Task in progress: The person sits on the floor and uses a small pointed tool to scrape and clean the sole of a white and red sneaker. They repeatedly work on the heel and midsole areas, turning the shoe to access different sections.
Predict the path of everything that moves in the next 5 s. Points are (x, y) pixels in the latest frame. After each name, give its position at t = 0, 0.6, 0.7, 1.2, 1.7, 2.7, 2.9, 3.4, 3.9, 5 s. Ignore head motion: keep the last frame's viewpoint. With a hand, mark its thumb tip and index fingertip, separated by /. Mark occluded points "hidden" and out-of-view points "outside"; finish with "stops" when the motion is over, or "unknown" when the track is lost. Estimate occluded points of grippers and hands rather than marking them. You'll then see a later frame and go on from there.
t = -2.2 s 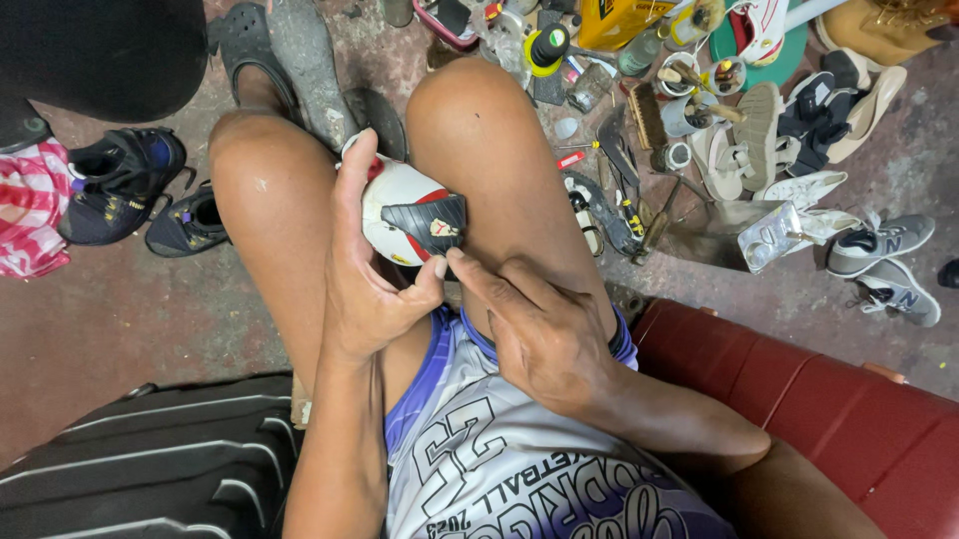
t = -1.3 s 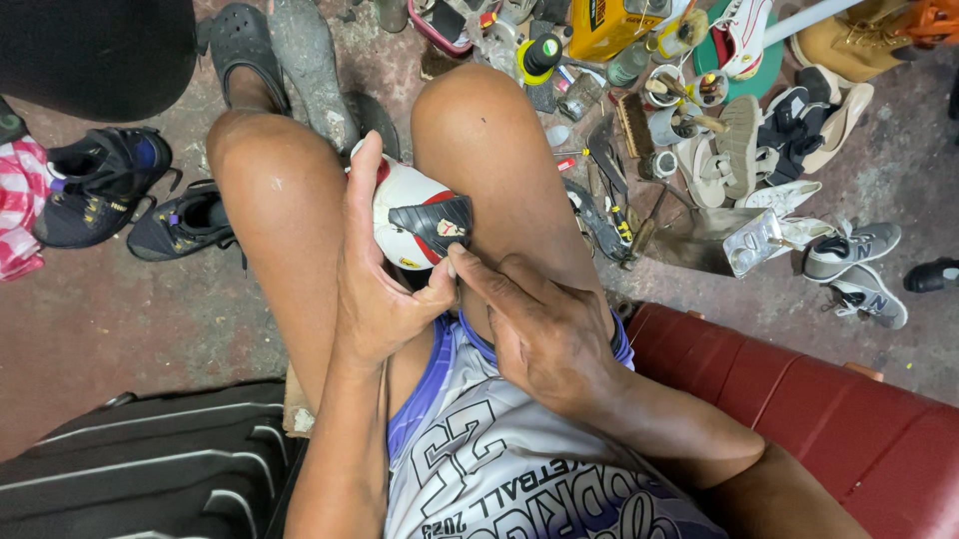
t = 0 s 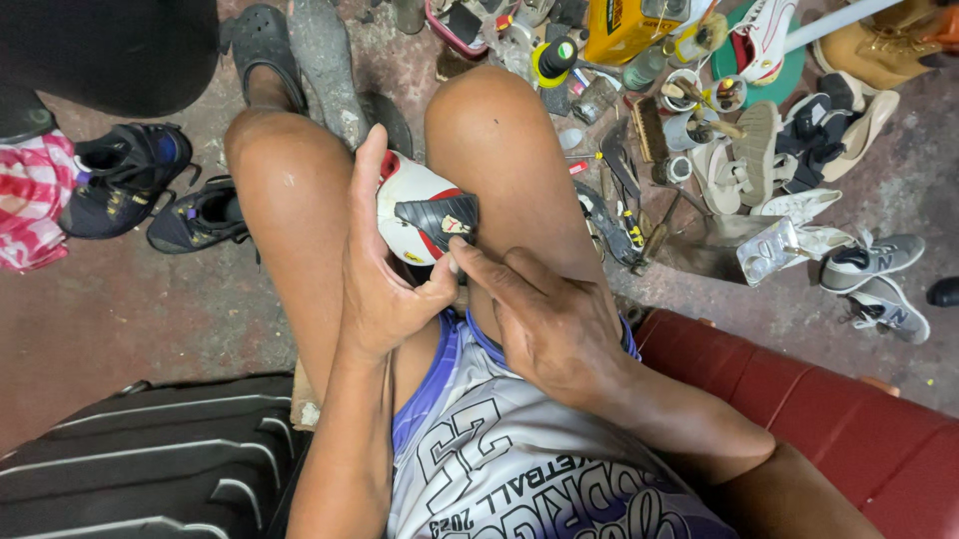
white and red sneaker with black sole: (424, 211) (429, 218) (423, 219) (420, 213) (423, 211) (418, 208) (412, 211) (381, 225) (382, 221) (478, 212)
small pointed tool with wooden handle: (454, 240) (515, 249) (536, 294) (458, 251) (457, 248) (448, 238) (537, 288) (505, 228) (570, 215) (683, 152)
left hand: (465, 258)/(374, 142) (458, 263)/(364, 139) (460, 266)/(358, 145) (458, 261)/(359, 139) (461, 262)/(361, 143) (458, 254)/(362, 141) (442, 260)/(354, 141) (236, 208)/(242, 124) (191, 213)/(193, 126) (260, 197)/(328, 140)
right hand: (495, 294)/(460, 241) (522, 268)/(500, 226) (511, 272)/(487, 229) (504, 298)/(469, 247) (509, 305)/(470, 250) (480, 273)/(452, 236) (511, 271)/(488, 226) (507, 250)/(484, 196) (563, 247)/(535, 258) (626, 172)/(665, 148)

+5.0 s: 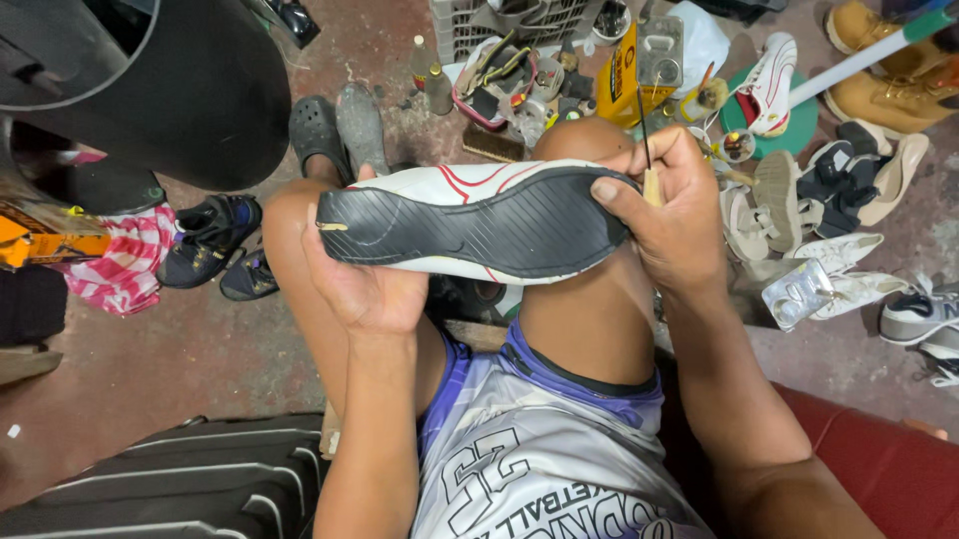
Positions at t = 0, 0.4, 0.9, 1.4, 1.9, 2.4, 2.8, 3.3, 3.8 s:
white and red sneaker with black sole: (477, 223) (480, 249) (538, 213) (441, 139) (480, 208) (452, 232) (453, 265) (479, 281) (459, 284)
small pointed tool with wooden handle: (649, 165) (648, 227) (616, 59) (545, 182) (592, 139) (594, 158) (615, 235) (621, 308) hidden
left hand: (304, 213)/(359, 170) (320, 222)/(375, 174) (474, 260)/(494, 226) (393, 167)/(430, 150) (413, 203)/(440, 180) (391, 195)/(435, 186) (285, 144)/(413, 158) (401, 226)/(413, 190) (361, 228)/(397, 206)
right hand: (601, 185)/(634, 164) (614, 239)/(639, 220) (577, 78)/(594, 65) (529, 197)/(528, 191) (561, 154)/(570, 150) (547, 223)/(603, 185) (561, 290)/(589, 259) (561, 335)/(595, 321) (546, 311)/(527, 275)

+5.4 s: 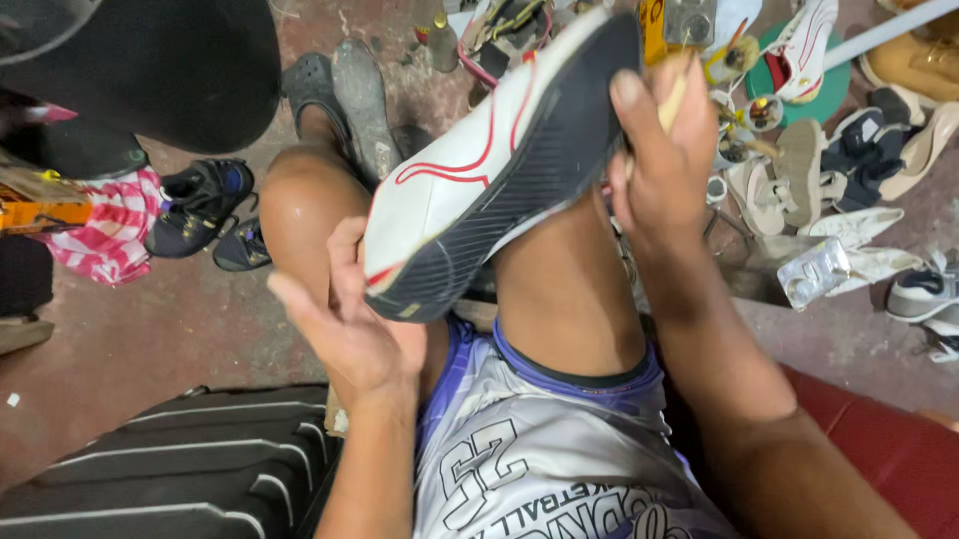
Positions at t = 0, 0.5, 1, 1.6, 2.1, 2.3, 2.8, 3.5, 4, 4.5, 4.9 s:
white and red sneaker with black sole: (502, 162) (443, 115) (393, 103) (363, 114) (314, 144) (317, 147) (315, 148) (319, 148) (320, 147) (327, 148) (308, 139)
small pointed tool with wooden handle: (673, 99) (589, 59) (506, 20) (540, 191) (507, 260) (473, 250) (468, 245) (466, 244) (465, 241) (465, 240) (482, 236)
left hand: (266, 277)/(363, 213) (365, 154)/(406, 141) (339, 156)/(384, 128) (339, 171)/(360, 129) (339, 159)/(325, 127) (340, 164)/(324, 127) (335, 167)/(318, 130) (337, 163)/(298, 133) (289, 196)/(308, 145) (307, 190)/(327, 141) (386, 219)/(361, 192)

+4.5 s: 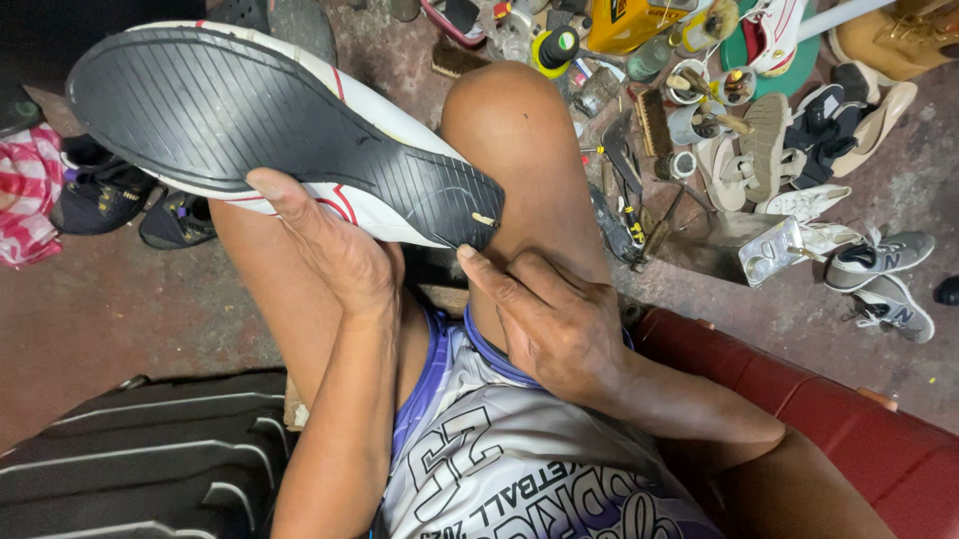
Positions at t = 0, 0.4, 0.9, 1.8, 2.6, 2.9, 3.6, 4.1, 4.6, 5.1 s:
white and red sneaker with black sole: (285, 135) (261, 127) (269, 172) (285, 186) (279, 201) (282, 195) (282, 200) stops
small pointed tool with wooden handle: (453, 247) (472, 242) (457, 275) (450, 271) (449, 269) (454, 279) (453, 273) (446, 264) (442, 261) (436, 256)
left hand: (264, 190)/(284, 124) (361, 222)/(329, 185) (409, 269)/(371, 222) (432, 282)/(407, 242) (438, 301)/(413, 256) (431, 296)/(404, 250) (424, 290)/(398, 250) (425, 284)/(400, 248) (425, 284)/(396, 249) (423, 286)/(403, 255)
right hand: (501, 292)/(468, 247) (524, 284)/(487, 245) (500, 312)/(468, 278) (499, 312)/(467, 268) (503, 303)/(468, 263) (506, 318)/(475, 278) (504, 325)/(476, 270) (492, 318)/(466, 261) (490, 315)/(461, 257) (488, 314)/(453, 258)

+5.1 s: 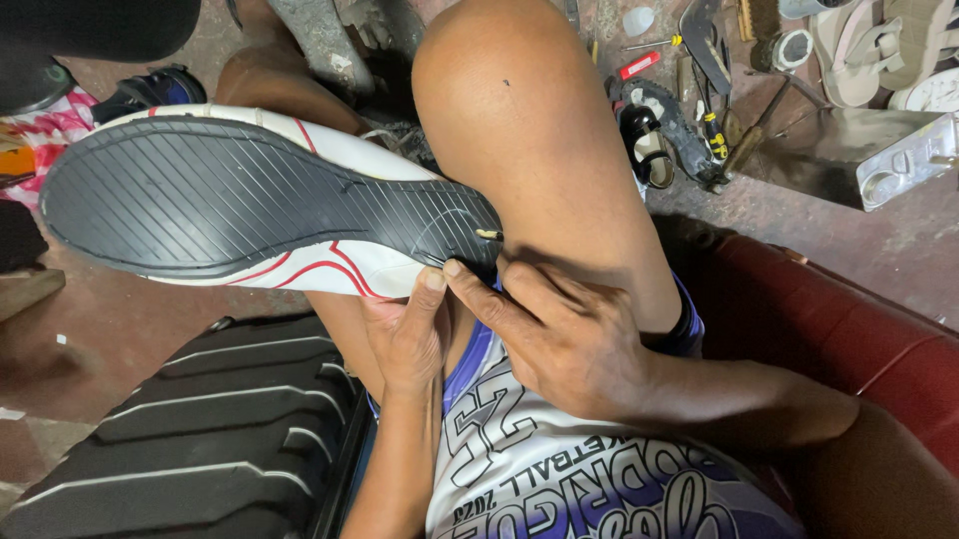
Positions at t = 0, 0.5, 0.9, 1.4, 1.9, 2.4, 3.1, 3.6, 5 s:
white and red sneaker with black sole: (270, 202) (275, 204) (276, 204) (277, 195) (269, 187) (259, 180) (312, 176) (313, 142) (302, 131)
small pointed tool with wooden handle: (436, 262) (430, 258) (421, 252) (413, 249) (586, 267) (566, 224) (531, 151) (471, 292) (460, 288)
left hand: (436, 276)/(414, 238) (440, 272)/(415, 232) (439, 271)/(384, 219) (439, 276)/(402, 227) (430, 291)/(369, 199) (435, 278)/(394, 204) (439, 294)/(394, 202) (327, 199)/(377, 150) (317, 212)/(363, 142)
right hand: (502, 320)/(452, 267) (497, 320)/(446, 264) (489, 309)/(436, 258) (485, 296)/(433, 254) (521, 265)/(481, 216) (442, 266)/(386, 218) (515, 164)/(500, 117) (534, 319)/(495, 291) (518, 338)/(480, 295)

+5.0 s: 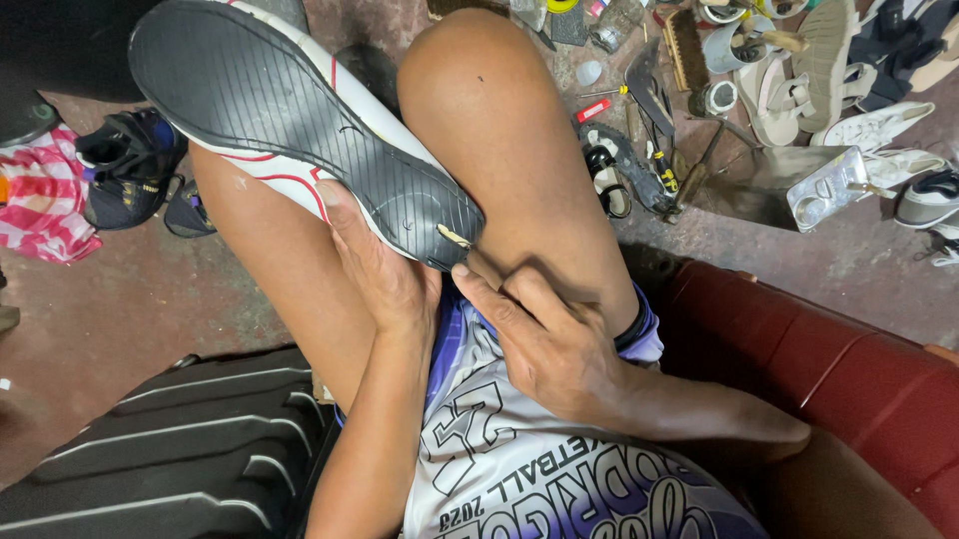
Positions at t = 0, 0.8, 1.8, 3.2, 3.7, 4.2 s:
white and red sneaker with black sole: (306, 130) (296, 126) (306, 143) (292, 143) stops
small pointed tool with wooden handle: (447, 268) (437, 262) (453, 231) (436, 262) (428, 259) (420, 255)
left hand: (317, 198)/(357, 149) (316, 203)/(367, 160) (334, 223)/(387, 180) (328, 225)/(373, 176) (326, 227)/(384, 185) (324, 231)/(388, 190)
right hand: (499, 318)/(465, 271) (496, 321)/(451, 265) (504, 281)/(463, 238) (493, 311)/(451, 265) (485, 306)/(440, 261) (482, 309)/(432, 260)

